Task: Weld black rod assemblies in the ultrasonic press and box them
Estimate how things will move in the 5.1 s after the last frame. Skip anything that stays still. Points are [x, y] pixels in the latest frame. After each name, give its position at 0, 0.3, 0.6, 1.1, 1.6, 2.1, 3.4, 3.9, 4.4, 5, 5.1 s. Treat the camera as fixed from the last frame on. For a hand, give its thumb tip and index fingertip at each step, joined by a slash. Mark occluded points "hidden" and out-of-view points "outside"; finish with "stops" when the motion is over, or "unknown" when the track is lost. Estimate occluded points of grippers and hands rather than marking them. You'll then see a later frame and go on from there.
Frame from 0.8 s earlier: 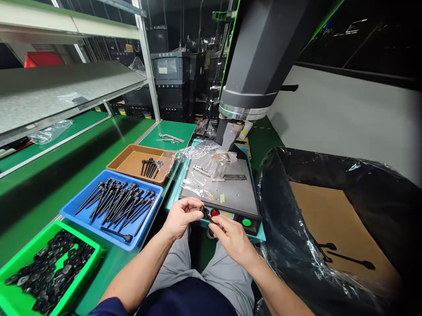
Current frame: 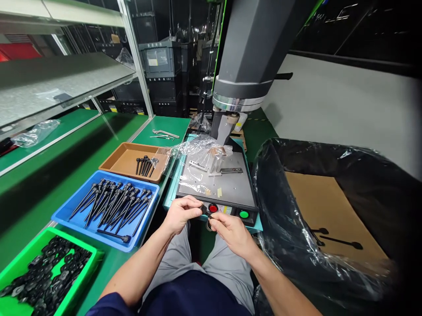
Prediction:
clear plastic film: [199, 158] [199, 158] [199, 158] [199, 158] [197, 159] [193, 155] stops
black rod with round head: [212, 219] [212, 222] [213, 223] [225, 233] [234, 176] [219, 164] [215, 157] stops
small black cap: [203, 208] [205, 212] [207, 213] [217, 213] [237, 166] [223, 159] [218, 150] stops
left hand: [202, 212]/[200, 206] [205, 216]/[203, 210] [208, 220]/[206, 212] [218, 219]/[220, 207] [184, 182]/[182, 183] [177, 176]/[174, 173] [182, 179]/[179, 175] [182, 181]/[180, 178] [184, 181]/[181, 177] [187, 182]/[186, 179] [188, 183]/[186, 180]
right hand: [210, 219]/[213, 228] [212, 223]/[214, 232] [213, 224]/[214, 232] [219, 213]/[213, 208] [233, 167]/[234, 165] [220, 163]/[220, 159] [219, 150]/[218, 148] [231, 145]/[230, 149] [230, 144]/[235, 144] [228, 146]/[233, 143] [227, 147]/[233, 142]

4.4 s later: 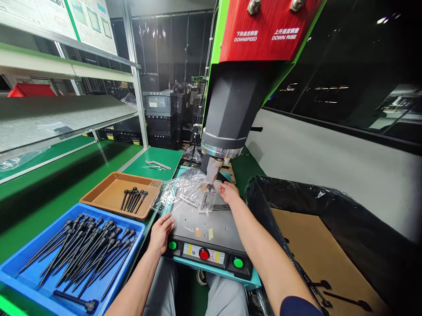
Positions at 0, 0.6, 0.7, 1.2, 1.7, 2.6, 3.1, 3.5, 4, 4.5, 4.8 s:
clear plastic film: [183, 189] [183, 190] [183, 189] [186, 186] [188, 184] [188, 184] [188, 184] [182, 192] [188, 195] stops
left hand: [173, 219]/[171, 214] [176, 220]/[175, 216] [177, 221]/[175, 217] [176, 222]/[173, 219] [165, 233]/[160, 226] [171, 245]/[165, 233] [172, 228]/[166, 222] [167, 212]/[166, 212] [193, 225]/[192, 225] [189, 221]/[187, 221] [189, 220]/[188, 220]
right hand: [219, 180]/[224, 181] [217, 183]/[222, 180] [217, 184]/[222, 179] [216, 182]/[221, 178] [236, 209]/[242, 205] [243, 263]/[249, 253] [242, 264]/[250, 255] [249, 263]/[251, 256] [220, 220]/[219, 218] [208, 189]/[210, 185] [207, 186]/[209, 184]

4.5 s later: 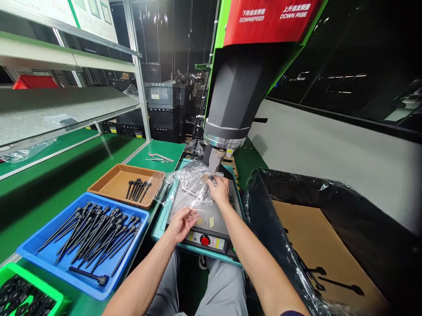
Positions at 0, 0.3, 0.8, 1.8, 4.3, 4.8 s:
black rod with round head: [206, 189] [206, 188] [222, 204] [200, 233] hidden hidden
small black cap: hidden hidden [230, 199] [193, 230] hidden hidden
small black cap: hidden hidden hidden hidden [11, 308] [23, 261]
left hand: [191, 210]/[189, 210] [191, 209]/[190, 209] [190, 213]/[189, 216] [195, 242]/[198, 241] [15, 314]/[14, 313] [28, 262]/[30, 259]
right hand: [209, 180]/[212, 176] [209, 177]/[211, 176] [226, 201]/[228, 196] [191, 236]/[194, 226] unknown

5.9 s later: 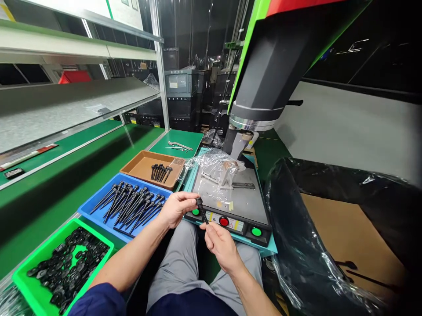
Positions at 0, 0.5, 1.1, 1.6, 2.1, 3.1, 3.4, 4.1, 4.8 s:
black rod with round head: [204, 217] [213, 221] [237, 243] [252, 197] [231, 188] [231, 172] [228, 176] [228, 175] [229, 173]
small black cap: [198, 201] [213, 204] [236, 218] [257, 182] [234, 176] [235, 163] hidden hidden [234, 164]
left hand: [197, 201]/[197, 197] [214, 208]/[214, 201] [222, 216]/[218, 205] [199, 188]/[193, 189] [194, 181]/[195, 182] [211, 183]/[210, 181] [212, 187]/[210, 185] [213, 188]/[210, 187] [214, 188]/[208, 181]
right hand: [208, 224]/[200, 229] [216, 228]/[207, 234] [240, 217]/[235, 215] [258, 182]/[257, 181] [233, 177]/[233, 174] [230, 163]/[234, 161] [229, 166]/[234, 164] unknown

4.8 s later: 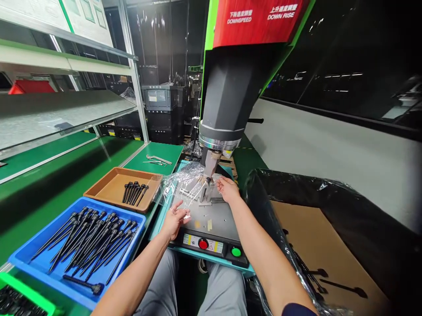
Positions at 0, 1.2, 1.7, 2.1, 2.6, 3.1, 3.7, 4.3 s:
left hand: [188, 210]/[183, 201] [170, 230]/[163, 219] [172, 237]/[167, 223] [173, 240]/[165, 223] [173, 217]/[168, 212] [180, 210]/[183, 206] [192, 207]/[191, 201] [194, 204]/[192, 199]
right hand: [217, 175]/[220, 178] [238, 235]/[244, 229] unknown

